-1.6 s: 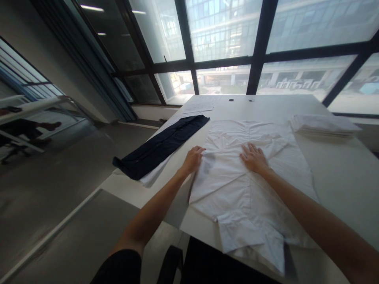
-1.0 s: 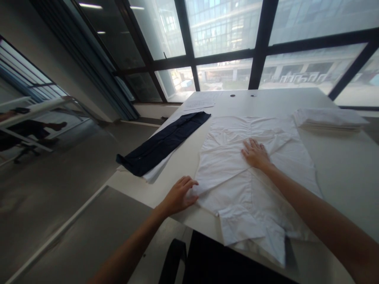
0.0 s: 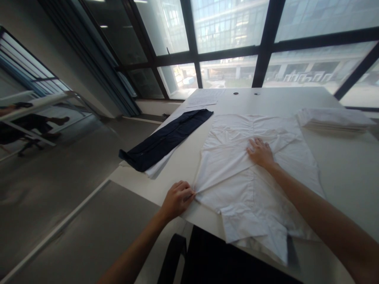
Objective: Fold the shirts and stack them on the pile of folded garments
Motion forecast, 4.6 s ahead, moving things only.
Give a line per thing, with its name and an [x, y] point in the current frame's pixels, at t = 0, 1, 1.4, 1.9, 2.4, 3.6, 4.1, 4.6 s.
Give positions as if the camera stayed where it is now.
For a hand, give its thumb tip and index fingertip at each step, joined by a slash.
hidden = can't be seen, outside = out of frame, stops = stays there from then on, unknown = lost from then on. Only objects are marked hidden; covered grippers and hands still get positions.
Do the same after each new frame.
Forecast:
white shirt: [255, 163] [248, 162] [249, 163] [248, 163] stops
left hand: [194, 194]/[193, 198] [215, 168]/[215, 157] [218, 164]/[218, 154] [221, 161]/[223, 151] [222, 158]/[223, 149] [228, 171]/[228, 173] [227, 160]/[229, 159] [222, 159]/[222, 149]
right hand: [249, 148]/[250, 140] [262, 141]/[264, 133] [264, 147]/[265, 139] [281, 169]/[281, 159] [289, 132]/[286, 134] [288, 126]/[287, 126] [272, 134]/[272, 130] [264, 137]/[265, 130]

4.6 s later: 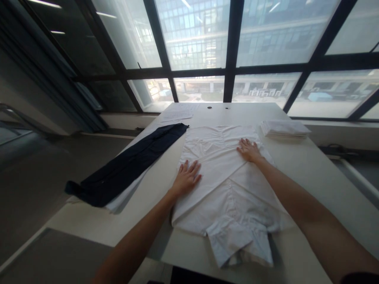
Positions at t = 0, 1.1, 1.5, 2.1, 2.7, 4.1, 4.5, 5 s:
white shirt: [226, 173] [223, 171] [224, 171] [226, 167] [226, 167] [230, 167] stops
left hand: [199, 176]/[200, 165] [198, 174]/[199, 164] [198, 174]/[198, 164] [198, 169]/[198, 161] [198, 172]/[198, 162] [214, 202]/[207, 211] [212, 200]/[206, 195] [232, 214]/[232, 192]
right hand: [236, 148]/[237, 142] [252, 174]/[251, 163] [253, 174]/[252, 164] [254, 172]/[253, 162] [255, 171]/[253, 162] [254, 204]/[258, 213] [254, 203]/[250, 193] [230, 207]/[227, 189]

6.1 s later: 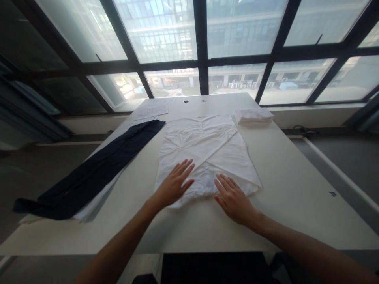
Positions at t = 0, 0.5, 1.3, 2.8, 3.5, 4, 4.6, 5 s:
white shirt: [205, 156] [205, 157] [214, 163] [214, 166] [216, 165] [216, 165] [213, 165] [212, 156]
left hand: [193, 181]/[195, 166] [172, 168]/[175, 166] [242, 228]/[239, 202] [179, 185]/[180, 173] [155, 219]/[162, 197] [141, 213]/[157, 203] [143, 207]/[148, 203] [151, 164]/[152, 167]
right hand: [216, 196]/[213, 182] [207, 198]/[212, 195] [265, 165]/[260, 161] [236, 178]/[233, 167] [261, 203]/[254, 192] [268, 199]/[259, 193] [274, 188]/[270, 186] [264, 158]/[261, 156]

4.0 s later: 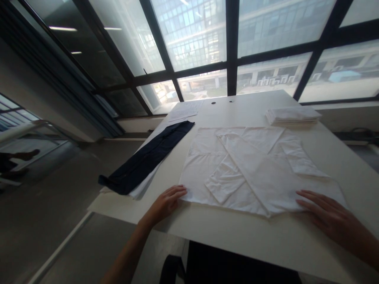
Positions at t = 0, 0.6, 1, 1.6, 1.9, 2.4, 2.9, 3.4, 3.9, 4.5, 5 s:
white shirt: [245, 166] [243, 165] [242, 155] [241, 154] [240, 153] [240, 153] [237, 154] [240, 153] [242, 170] [239, 171] [237, 172]
left hand: [176, 199]/[188, 193] [178, 195]/[182, 192] [185, 158]/[184, 161] [191, 156]/[189, 161] [192, 156]/[189, 156] [236, 171]/[239, 160] [235, 170]/[237, 160] [195, 166]/[193, 157] [191, 184]/[189, 172] [197, 140]/[198, 136] [196, 139]/[198, 137]
right hand: [309, 212]/[297, 203] [320, 200]/[314, 197] [306, 163]/[301, 161] [294, 158]/[295, 159] [292, 158]/[292, 155] [239, 168]/[237, 158] [286, 162]/[285, 152] [286, 163]/[286, 152] [297, 185]/[294, 169] [278, 139]/[275, 135] [274, 139]/[271, 137]

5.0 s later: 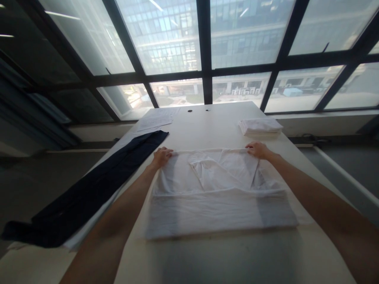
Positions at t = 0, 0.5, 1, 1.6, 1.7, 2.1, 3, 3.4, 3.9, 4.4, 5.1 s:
white shirt: [216, 189] [215, 189] [216, 200] [219, 200] [220, 202] [220, 197] stops
left hand: [171, 154]/[173, 151] [168, 153]/[169, 153] [156, 178]/[159, 177] [164, 194]/[168, 188] [171, 188]/[175, 180] [212, 178]/[215, 168] [182, 177]/[180, 166] [211, 193]/[211, 173] [214, 191]/[211, 174] [214, 191]/[211, 174] [212, 188]/[212, 173]
right hand: [248, 151]/[245, 149] [251, 149]/[250, 149] [266, 164]/[263, 165] [267, 177]/[260, 177] [261, 174]/[253, 172] [212, 174]/[211, 164] [260, 165]/[267, 159] [262, 165]/[264, 158] [235, 181]/[230, 173] [230, 188]/[230, 176] [227, 187]/[229, 175]

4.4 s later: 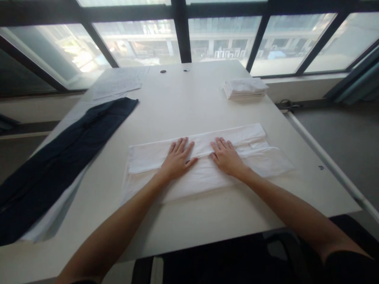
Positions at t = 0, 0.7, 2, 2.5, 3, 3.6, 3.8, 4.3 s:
left hand: [197, 158]/[193, 143] [195, 156]/[193, 141] [196, 159]/[199, 148] [198, 159]/[202, 149] [198, 158]/[202, 151] [217, 155]/[220, 146] [219, 160]/[222, 148] [220, 163]/[225, 148]
right hand: [212, 153]/[212, 143] [210, 153]/[211, 142] [213, 149]/[215, 136] [214, 148]/[214, 149] [217, 153]/[214, 152] [223, 141]/[216, 136] [216, 136]/[213, 128] [239, 126]/[242, 118]

